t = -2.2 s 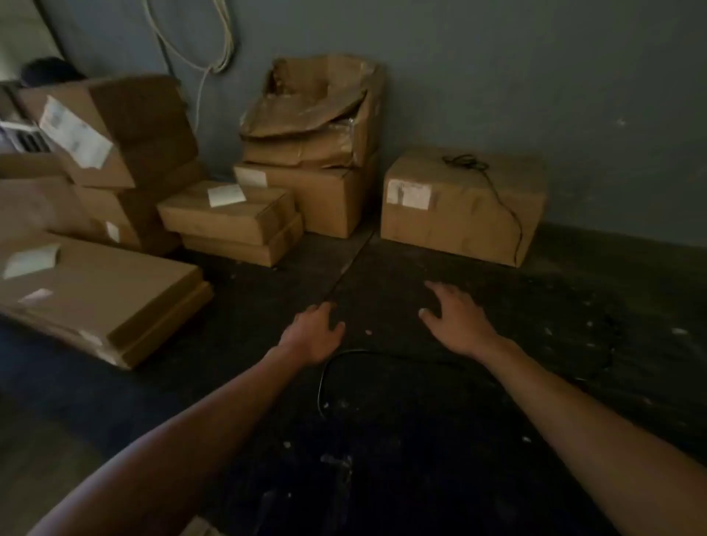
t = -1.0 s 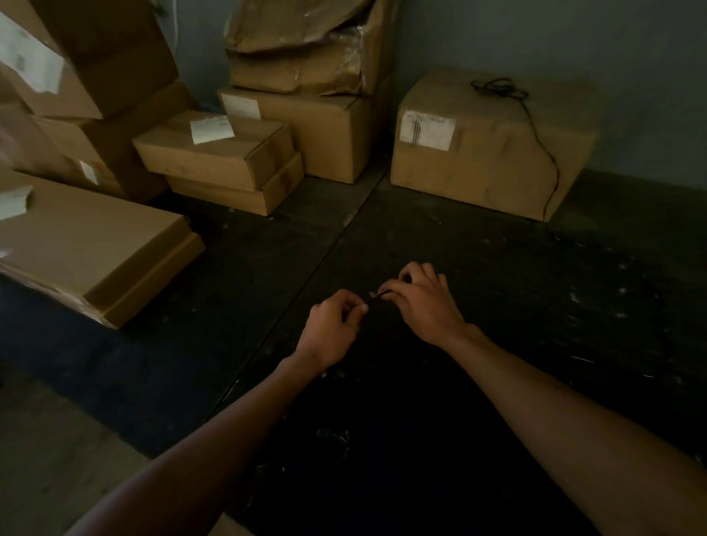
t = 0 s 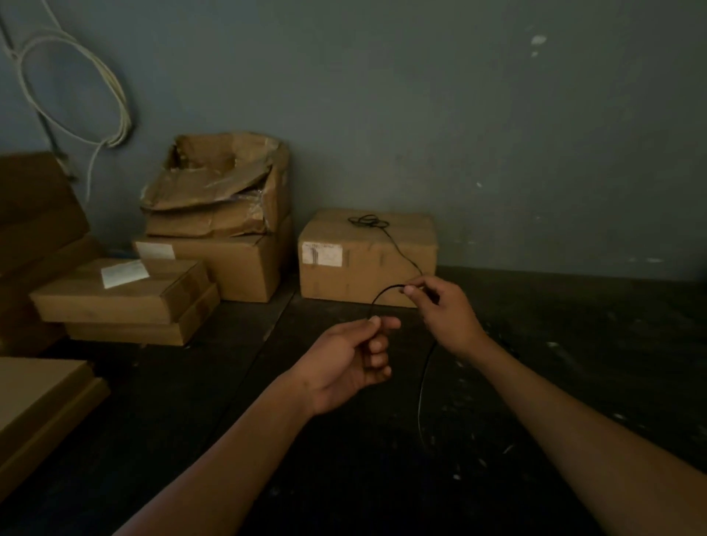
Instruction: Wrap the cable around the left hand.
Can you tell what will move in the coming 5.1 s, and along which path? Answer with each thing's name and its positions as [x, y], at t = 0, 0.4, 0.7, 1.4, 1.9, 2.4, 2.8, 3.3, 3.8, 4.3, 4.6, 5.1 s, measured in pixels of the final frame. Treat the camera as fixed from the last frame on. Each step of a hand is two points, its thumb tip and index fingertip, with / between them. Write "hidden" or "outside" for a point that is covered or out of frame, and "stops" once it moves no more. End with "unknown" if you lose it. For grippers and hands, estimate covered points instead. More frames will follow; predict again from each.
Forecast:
black cable: [400, 286] [413, 282] [415, 307] [372, 329] [402, 300] [415, 303] [415, 309] [385, 285] [358, 308] [391, 342] [400, 350] [396, 310]
left hand: [378, 320]/[400, 325] [388, 294]/[420, 296] [377, 250]/[401, 233] [363, 235]/[380, 217] [400, 297]/[421, 281] [412, 302]/[448, 291] [423, 290]/[467, 276] [390, 240]/[422, 225] [365, 281]/[387, 269] [394, 330]/[425, 322] [407, 333]/[444, 328] [402, 275]/[445, 263]
right hand: [407, 287]/[400, 291] [420, 286]/[411, 286] [409, 308]/[394, 310] [372, 355]/[362, 358] [407, 265]/[407, 266] [429, 254]/[422, 256] [441, 288]/[431, 296] [369, 390]/[367, 407] [389, 354]/[384, 361] [432, 267]/[423, 267] [440, 266]/[432, 269] [412, 342]/[403, 356]

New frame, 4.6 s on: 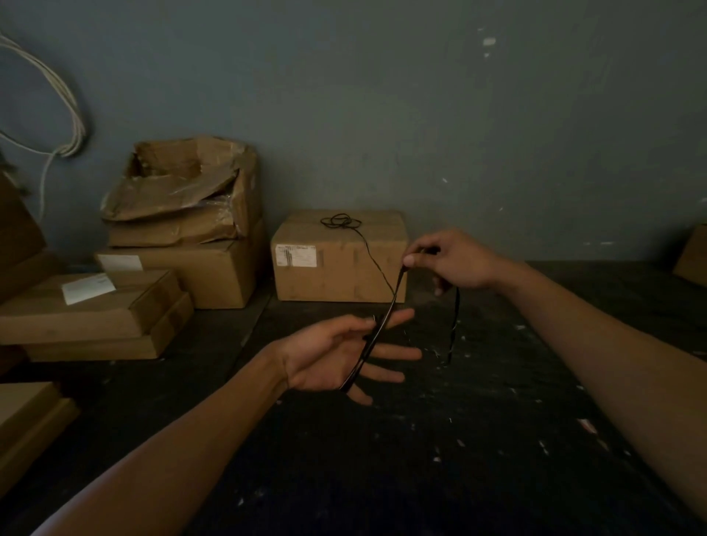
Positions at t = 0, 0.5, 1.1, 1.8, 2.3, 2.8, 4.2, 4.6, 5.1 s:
black cable: [371, 340] [365, 303] [328, 288] [345, 335] [353, 336] [346, 331] [345, 317] [364, 343] [367, 343]
left hand: [376, 323]/[410, 316] [368, 268]/[407, 254] [323, 249]/[346, 232] [349, 311]/[375, 303] [361, 311]/[393, 303] [352, 303]/[384, 295] [348, 292]/[374, 281] [372, 318]/[400, 312] [376, 319]/[409, 308]
right hand: [405, 258]/[398, 261] [384, 333]/[376, 347] [339, 353]/[327, 368] [368, 272]/[370, 269] [384, 267]/[377, 268] [380, 250]/[373, 247] [356, 323]/[357, 328] [372, 294]/[374, 293] [399, 277]/[390, 280]

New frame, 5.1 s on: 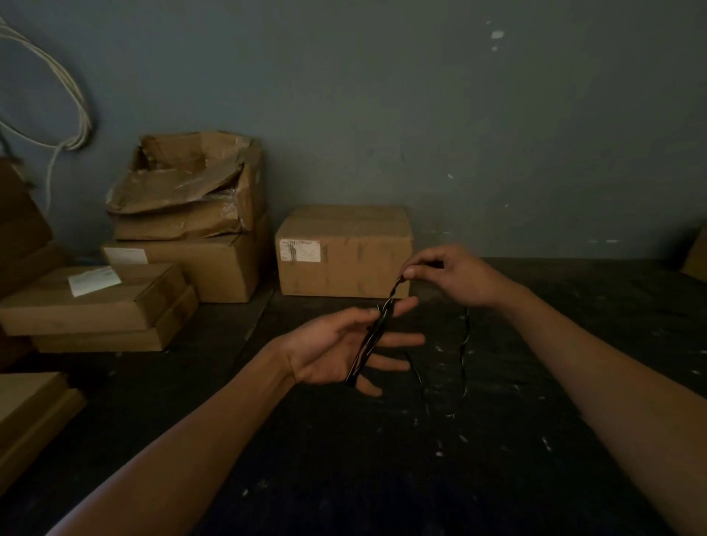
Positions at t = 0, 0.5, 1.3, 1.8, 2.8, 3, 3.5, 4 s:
black cable: [372, 337] [376, 287] [356, 300] [373, 328] [383, 298] [378, 294] [351, 293] [355, 292]
left hand: [381, 313]/[415, 303] [382, 255]/[417, 237] [359, 270]/[383, 256] [381, 304]/[399, 299] [393, 265]/[435, 252] [386, 261]/[424, 247] [351, 260]/[376, 246] [352, 257]/[375, 243]
right hand: [405, 271]/[396, 274] [377, 331]/[366, 345] [362, 328]/[363, 339] [388, 292]/[392, 289] [395, 320]/[383, 329] [372, 342]/[360, 356] [351, 353]/[345, 373] [358, 354]/[358, 373]

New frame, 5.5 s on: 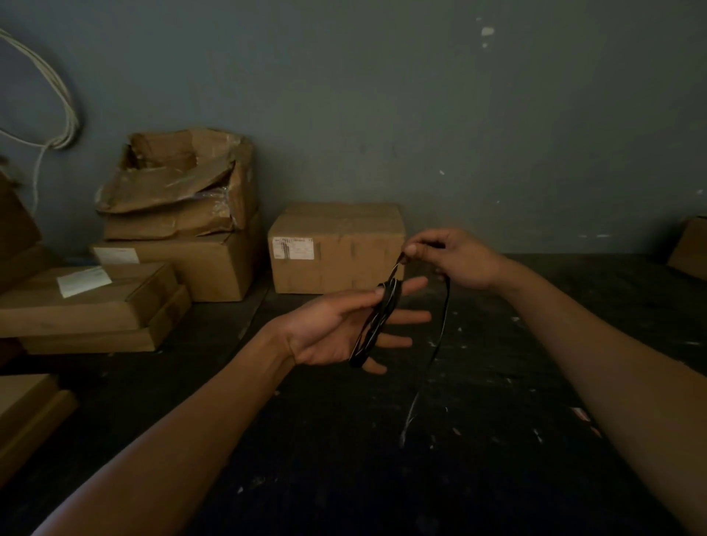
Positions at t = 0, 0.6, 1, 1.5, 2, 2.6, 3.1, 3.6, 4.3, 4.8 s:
black cable: [378, 320] [381, 311] [357, 270] [334, 295] [346, 334] [359, 332] [353, 302] [348, 270] [329, 296] [356, 361]
left hand: [388, 295]/[422, 285] [392, 285]/[430, 271] [363, 235]/[397, 217] [335, 263]/[358, 250] [354, 309]/[374, 300] [369, 309]/[403, 298] [358, 268]/[393, 257] [346, 232]/[375, 222] [329, 264]/[344, 252] [369, 331]/[401, 330]
right hand: [400, 246]/[394, 258] [394, 270]/[385, 280] [347, 336]/[343, 356] [338, 334]/[337, 355] [354, 283]/[364, 291] [378, 265]/[379, 271] [380, 295]/[368, 307] [344, 347]/[335, 367] [356, 344]/[351, 354] [385, 291]/[387, 288]

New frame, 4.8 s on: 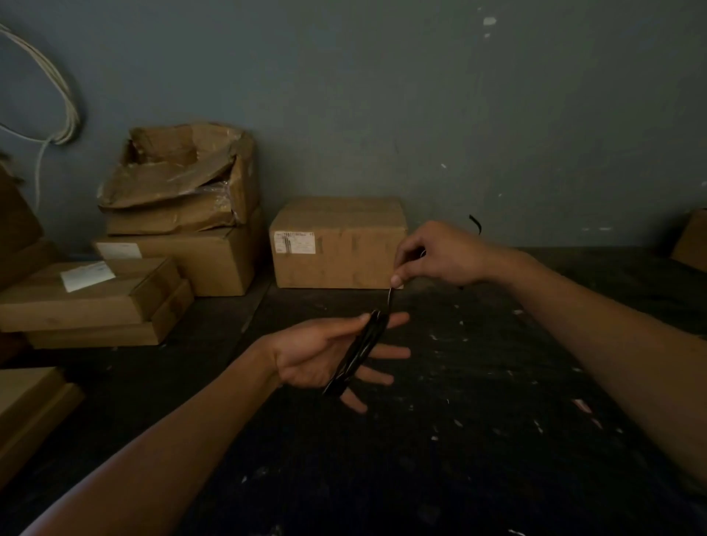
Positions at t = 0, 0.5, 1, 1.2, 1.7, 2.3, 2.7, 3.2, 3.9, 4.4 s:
black cable: [358, 351] [347, 320] [304, 229] [271, 207] [290, 231] [338, 313] [379, 339] [359, 270] [324, 265] [337, 259]
left hand: [371, 322]/[403, 321] [363, 284]/[407, 273] [303, 198]/[338, 180] [259, 178]/[287, 161] [274, 205]/[289, 196] [335, 280]/[355, 275] [389, 305]/[422, 300] [363, 234]/[407, 219] [319, 227]/[347, 213] [332, 222]/[364, 208]
right hand: [387, 283]/[389, 279] [411, 274]/[417, 284] [398, 299]/[381, 309] [407, 323]/[395, 331] [364, 369]/[367, 391] [365, 287]/[367, 306] [402, 264]/[399, 268] [402, 292]/[396, 307] [374, 319]/[364, 320] [378, 312]/[381, 280]

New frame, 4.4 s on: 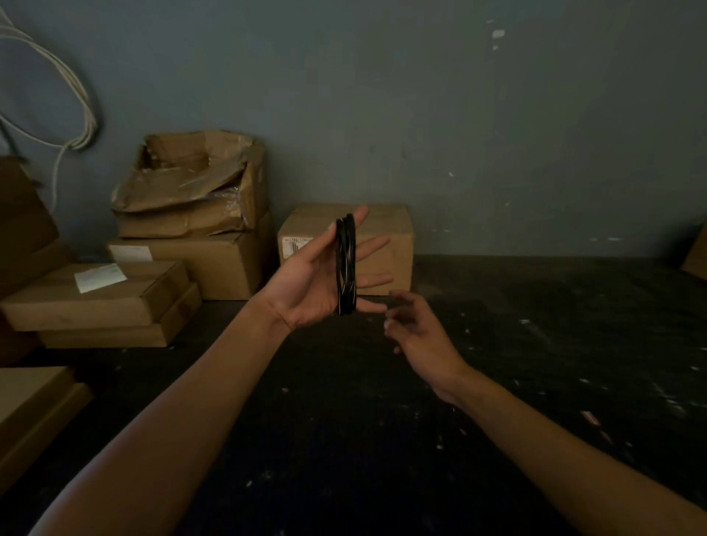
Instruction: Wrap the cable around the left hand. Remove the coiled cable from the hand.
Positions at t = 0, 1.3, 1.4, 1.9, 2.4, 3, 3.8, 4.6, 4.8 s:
black cable: [346, 265] [335, 277] [341, 291] [362, 349] [361, 318] [348, 282] [360, 300] [406, 355] [406, 375]
left hand: [342, 229]/[374, 216] [328, 240]/[350, 230] [338, 254]/[361, 245] [375, 322]/[402, 323] [357, 279]/[366, 303] [304, 242]/[314, 272] [323, 286]/[338, 308] [393, 316]/[406, 325] [401, 324]/[418, 354]
right hand: [385, 318]/[389, 287] [357, 326]/[350, 341] [363, 322]/[358, 333] [395, 282]/[392, 284] [408, 260]/[399, 262] [393, 302]/[389, 291] [396, 299]/[394, 296] [411, 319]/[410, 315] [415, 336]/[413, 331]

